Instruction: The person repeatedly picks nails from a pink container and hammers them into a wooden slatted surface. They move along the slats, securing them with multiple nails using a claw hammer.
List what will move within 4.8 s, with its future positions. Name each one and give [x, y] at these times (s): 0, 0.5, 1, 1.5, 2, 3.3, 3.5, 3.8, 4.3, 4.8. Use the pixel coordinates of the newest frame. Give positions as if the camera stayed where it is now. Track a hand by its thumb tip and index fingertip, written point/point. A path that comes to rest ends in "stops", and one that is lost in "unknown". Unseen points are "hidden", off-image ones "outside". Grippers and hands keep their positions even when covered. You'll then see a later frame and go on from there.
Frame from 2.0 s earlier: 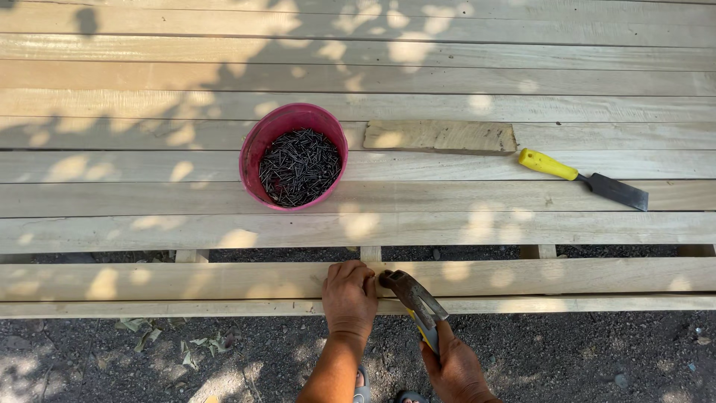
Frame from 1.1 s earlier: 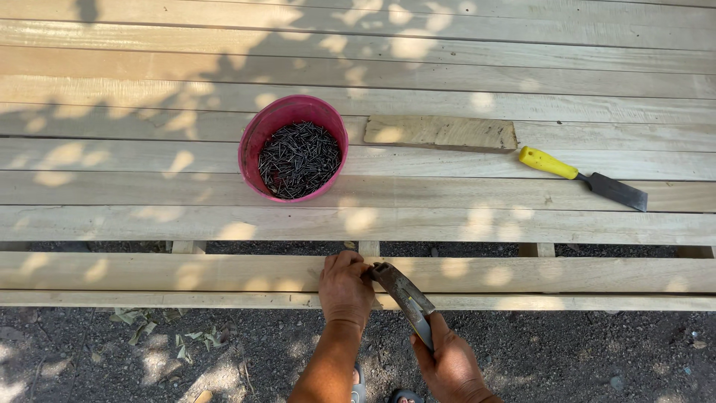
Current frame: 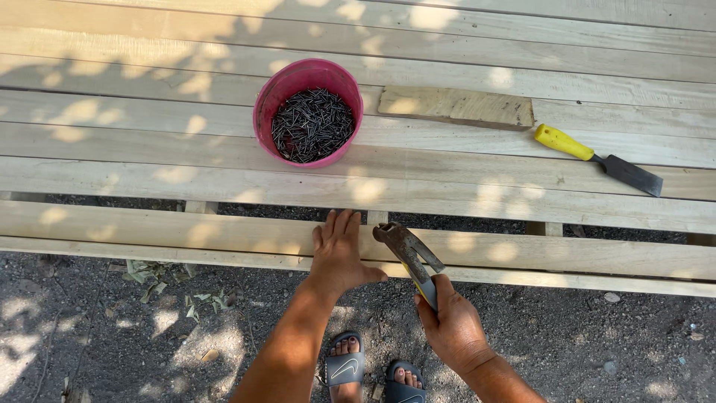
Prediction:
claw hammer with yellow and grey handle: [418, 272] [427, 266] [424, 263] [414, 270] [410, 262] [419, 257] [407, 259] [412, 260] [393, 209] [387, 190]
left hand: [377, 281]/[354, 215] [350, 275]/[349, 227] [350, 265]/[351, 220] [349, 264]/[349, 222] [351, 268]/[352, 229] [349, 266]/[350, 224] [349, 265]/[349, 223] [351, 265]/[350, 221] [316, 173]/[321, 160] [309, 132]/[310, 115]
right hand: [420, 296]/[430, 290] [431, 295]/[445, 295] [428, 289]/[439, 285] [416, 296]/[425, 281] [412, 290]/[425, 284] [416, 286]/[429, 271] [408, 282]/[425, 284] [410, 280]/[424, 277] [392, 236]/[410, 245] [383, 208]/[401, 215]

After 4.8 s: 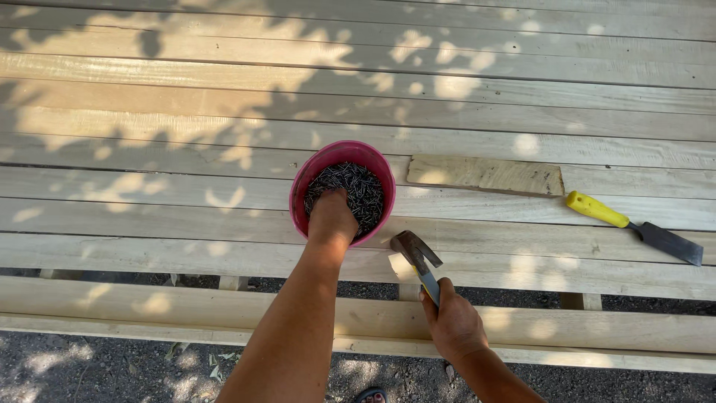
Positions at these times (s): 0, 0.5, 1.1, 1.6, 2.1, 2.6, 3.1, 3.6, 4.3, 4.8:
claw hammer with yellow and grey handle: [425, 272] [426, 273] [428, 272] [388, 285] [258, 331] [260, 335] [259, 338] [253, 340] [252, 331] [258, 333]
left hand: [346, 217]/[345, 199] [352, 202]/[352, 201] [341, 209]/[341, 209] [315, 201]/[314, 195] [204, 287]/[212, 281] [209, 304]/[209, 299] [208, 314]/[206, 312] [214, 312]/[211, 313] [180, 367]/[185, 288] [185, 334]/[188, 286]
right hand: [423, 293]/[441, 299] [424, 292]/[439, 298] [426, 293]/[443, 296] [382, 306]/[399, 309] [251, 357]/[267, 355] [252, 362]/[271, 356] [253, 362]/[273, 363] [240, 366]/[263, 356] [240, 361]/[266, 348] [247, 362]/[268, 359]

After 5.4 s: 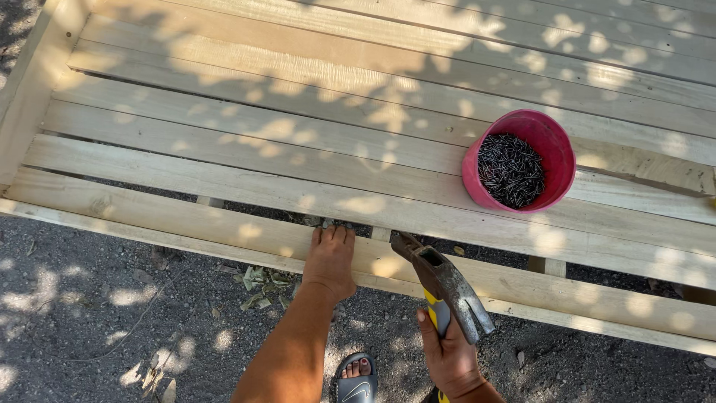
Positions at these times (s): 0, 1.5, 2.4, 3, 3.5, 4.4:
claw hammer with yellow and grey handle: [441, 297] [417, 285] [399, 275] [412, 277] [465, 273] [659, 199]
pink container of nails: [519, 161] [519, 161] [519, 161] [519, 161] [519, 161] [494, 151]
left hand: [347, 282]/[347, 229] [349, 277]/[350, 228] [344, 271]/[349, 229] [342, 284]/[349, 229] [447, 188]/[451, 186] [570, 161]/[543, 101]
right hand: [420, 305]/[422, 296] [413, 306]/[422, 291] [404, 300]/[421, 306] [414, 303]/[424, 309] [470, 303]/[479, 311] [645, 216]/[644, 236]

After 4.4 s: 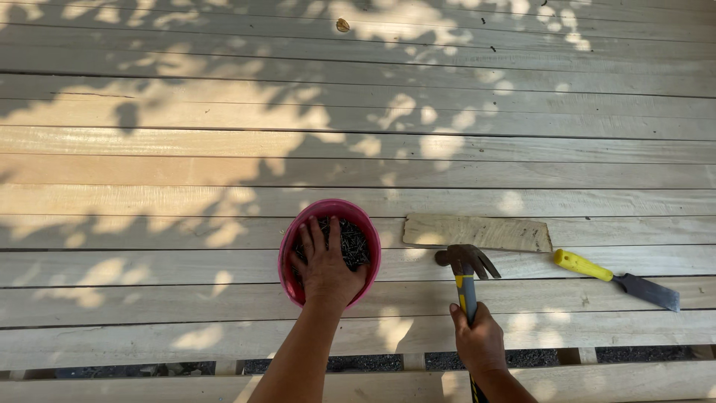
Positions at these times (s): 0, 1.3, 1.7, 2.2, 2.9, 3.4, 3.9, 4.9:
claw hammer with yellow and grey handle: [465, 282] [468, 275] [471, 295] [471, 328] [463, 368] stops
pink container of nails: [329, 249] [324, 226] stops
left hand: [365, 271]/[332, 217] [322, 215]/[326, 209] [344, 246]/[354, 235] [399, 284]/[400, 277] [409, 321]/[412, 320] [421, 330]/[421, 328] [421, 331]/[420, 329] [417, 335]/[416, 337]
right hand: [452, 303]/[461, 319] [458, 297]/[472, 306] [462, 320]/[471, 330] [465, 358]/[478, 363] [460, 397]/outside stops

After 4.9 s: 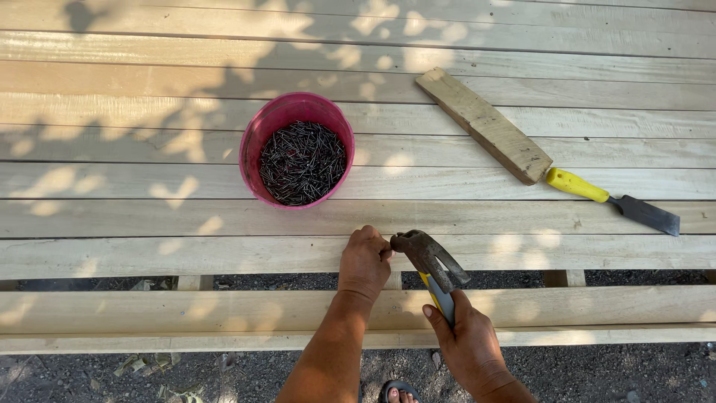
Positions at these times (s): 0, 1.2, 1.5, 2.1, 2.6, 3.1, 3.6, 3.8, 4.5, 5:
claw hammer with yellow and grey handle: [434, 280] [437, 273] [454, 277] [448, 272] [439, 261] [444, 267] [446, 302] [446, 302] [442, 276] [440, 283]
left hand: [389, 252]/[387, 253] [389, 256]/[392, 249] [389, 252]/[394, 247] [388, 262]/[398, 252] [384, 270]/[394, 257] [356, 259]/[368, 240] [360, 255]/[367, 247] [362, 258]/[368, 253] [376, 267]/[366, 242] [376, 327]/[365, 238]
right hand: [427, 305]/[446, 312] [424, 299]/[441, 305] [440, 302]/[454, 312] [436, 298]/[449, 310] [429, 287]/[443, 300] [438, 303]/[441, 312] [441, 333]/[447, 323] [442, 335]/[451, 317] [439, 318]/[451, 323] [434, 332]/[445, 334]

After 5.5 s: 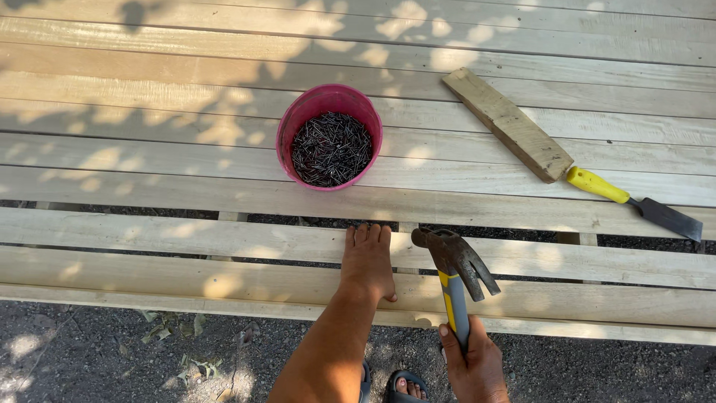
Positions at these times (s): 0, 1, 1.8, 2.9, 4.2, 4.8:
claw hammer with yellow and grey handle: [452, 280] [444, 251] [445, 212] [454, 211] [458, 231] [459, 231]
left hand: [393, 300]/[383, 227] [361, 199]/[367, 188] [342, 141]/[344, 140] [337, 152]/[345, 139] [410, 204]/[410, 202] [412, 202]/[412, 200]
right hand: [445, 328]/[454, 333] [439, 295]/[451, 302] [441, 245]/[456, 258] [464, 245]/[477, 253] [464, 266]/[476, 274] [464, 264]/[477, 272]

